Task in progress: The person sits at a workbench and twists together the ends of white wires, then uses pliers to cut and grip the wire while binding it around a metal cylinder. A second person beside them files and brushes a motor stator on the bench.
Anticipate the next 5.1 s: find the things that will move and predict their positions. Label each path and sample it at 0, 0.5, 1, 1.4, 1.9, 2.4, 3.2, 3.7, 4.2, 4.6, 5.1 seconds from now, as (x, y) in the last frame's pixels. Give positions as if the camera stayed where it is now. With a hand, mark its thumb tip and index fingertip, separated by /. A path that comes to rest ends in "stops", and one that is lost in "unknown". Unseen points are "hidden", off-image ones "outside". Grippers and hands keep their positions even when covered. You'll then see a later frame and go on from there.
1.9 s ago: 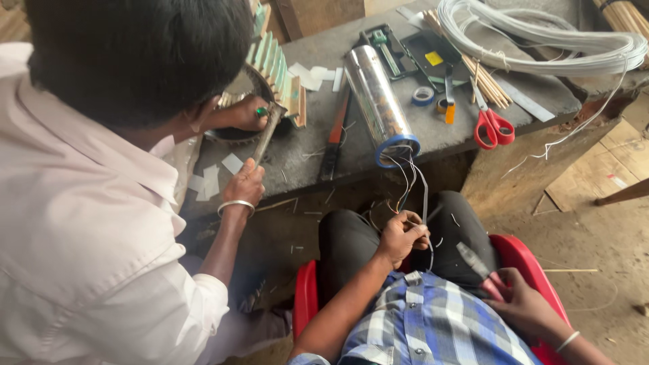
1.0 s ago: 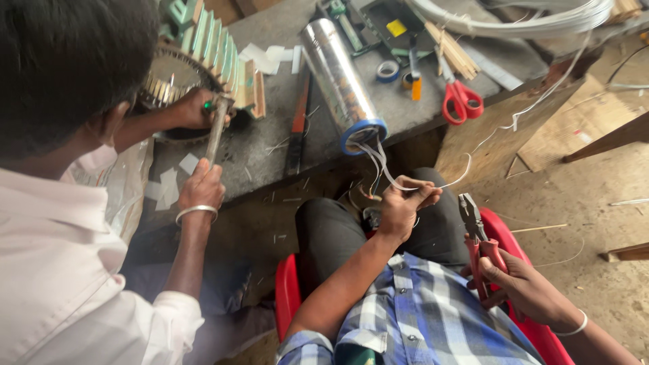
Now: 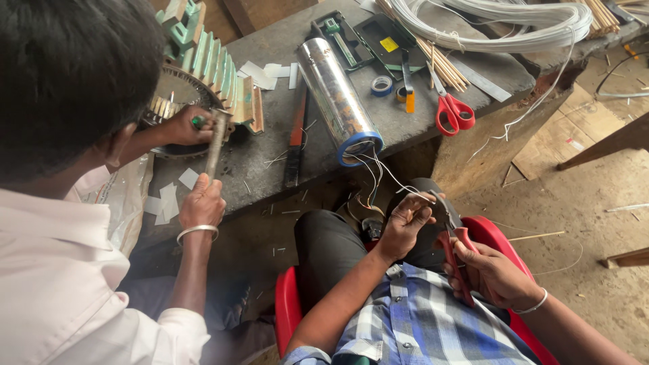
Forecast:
red-handled pliers: (454, 240) (452, 239) (464, 270) (465, 279) stops
red-handled scissors: (449, 105) (449, 105) (449, 105) (449, 105) (449, 105) (446, 101) (490, 204) (481, 206) (462, 230) (444, 215) (439, 196)
white lead wires: (396, 182) (399, 177) (403, 177) (397, 182) (399, 186) (394, 185) (375, 191) (378, 191) stops
short white wire offcut: hidden hidden hidden (420, 232) (409, 128) (378, 110) stops
left hand: (428, 211)/(431, 200) (432, 209)/(434, 207) (416, 209)/(417, 209) (408, 219)/(412, 220) (412, 230)/(412, 230) (415, 234)/(407, 230) (394, 225)/(407, 214) (398, 222)/(413, 214) (400, 223)/(411, 219) stops
right hand: (460, 242)/(439, 248) (457, 244)/(441, 248) (470, 292)/(465, 260) (430, 245)/(423, 228) (414, 137)/(414, 132) (438, 87)/(444, 70) (471, 194)/(471, 183) (468, 202)/(465, 189) (445, 213)/(438, 205) (429, 223)/(427, 212) (413, 234)/(417, 217)

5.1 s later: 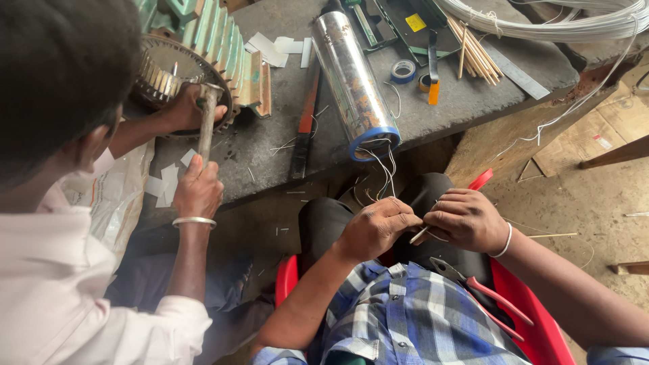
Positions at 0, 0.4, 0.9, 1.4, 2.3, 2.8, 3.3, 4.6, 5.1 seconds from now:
red-handled scissors: (456, 203) (454, 206) (473, 227) (433, 244) (431, 239) (438, 231) (465, 239) (475, 235) (429, 242)
left hand: (413, 226)/(421, 220) (407, 234)/(417, 227) (402, 218)/(411, 212) (409, 215)/(415, 207) (413, 213)/(417, 206) (412, 211)/(418, 206) (415, 213)/(421, 210) (407, 211)/(415, 206) (407, 211)/(414, 201)
right hand: (422, 235)/(428, 219) (417, 245)/(431, 231) (472, 222)/(459, 213) (439, 221)/(422, 208) (438, 217)/(422, 206) (439, 207)/(429, 200) (458, 208)/(453, 193) (486, 216)/(479, 212) (438, 210)/(419, 199)

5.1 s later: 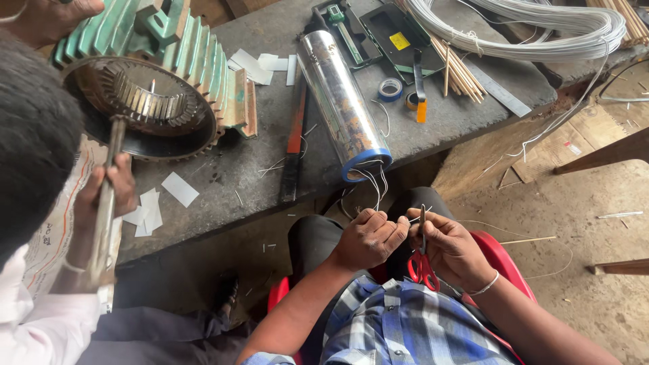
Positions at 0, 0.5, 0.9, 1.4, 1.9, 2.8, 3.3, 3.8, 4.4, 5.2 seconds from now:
red-handled scissors: (422, 258) (430, 258) (467, 265) (417, 259) (440, 266) (474, 274) (474, 274) hidden hidden hidden
white lead wires: (379, 201) (380, 200) (379, 200) (375, 204) (377, 202) (383, 205) (382, 204) (376, 208) (380, 217) (388, 191)
round black connector with coloured wires: hidden hidden hidden hidden hidden (366, 229) (371, 231) (368, 236) (375, 250) (386, 212)
left hand: (399, 228)/(405, 218) (400, 227)/(405, 219) (396, 222)/(403, 220) (395, 230)/(401, 228) (394, 228)/(403, 230) (362, 228)/(347, 207) (380, 213)/(372, 204) (362, 235)/(360, 236) (378, 259)/(379, 262) (391, 218)/(375, 202)
right hand: (429, 224)/(409, 214) (434, 216)/(423, 213) (456, 215)/(450, 202) (408, 236)/(413, 227) (445, 217)/(449, 220) (447, 226)/(449, 203) (460, 240)/(459, 215) (423, 257)/(406, 243) (405, 249)/(403, 226) (406, 207)/(399, 198)

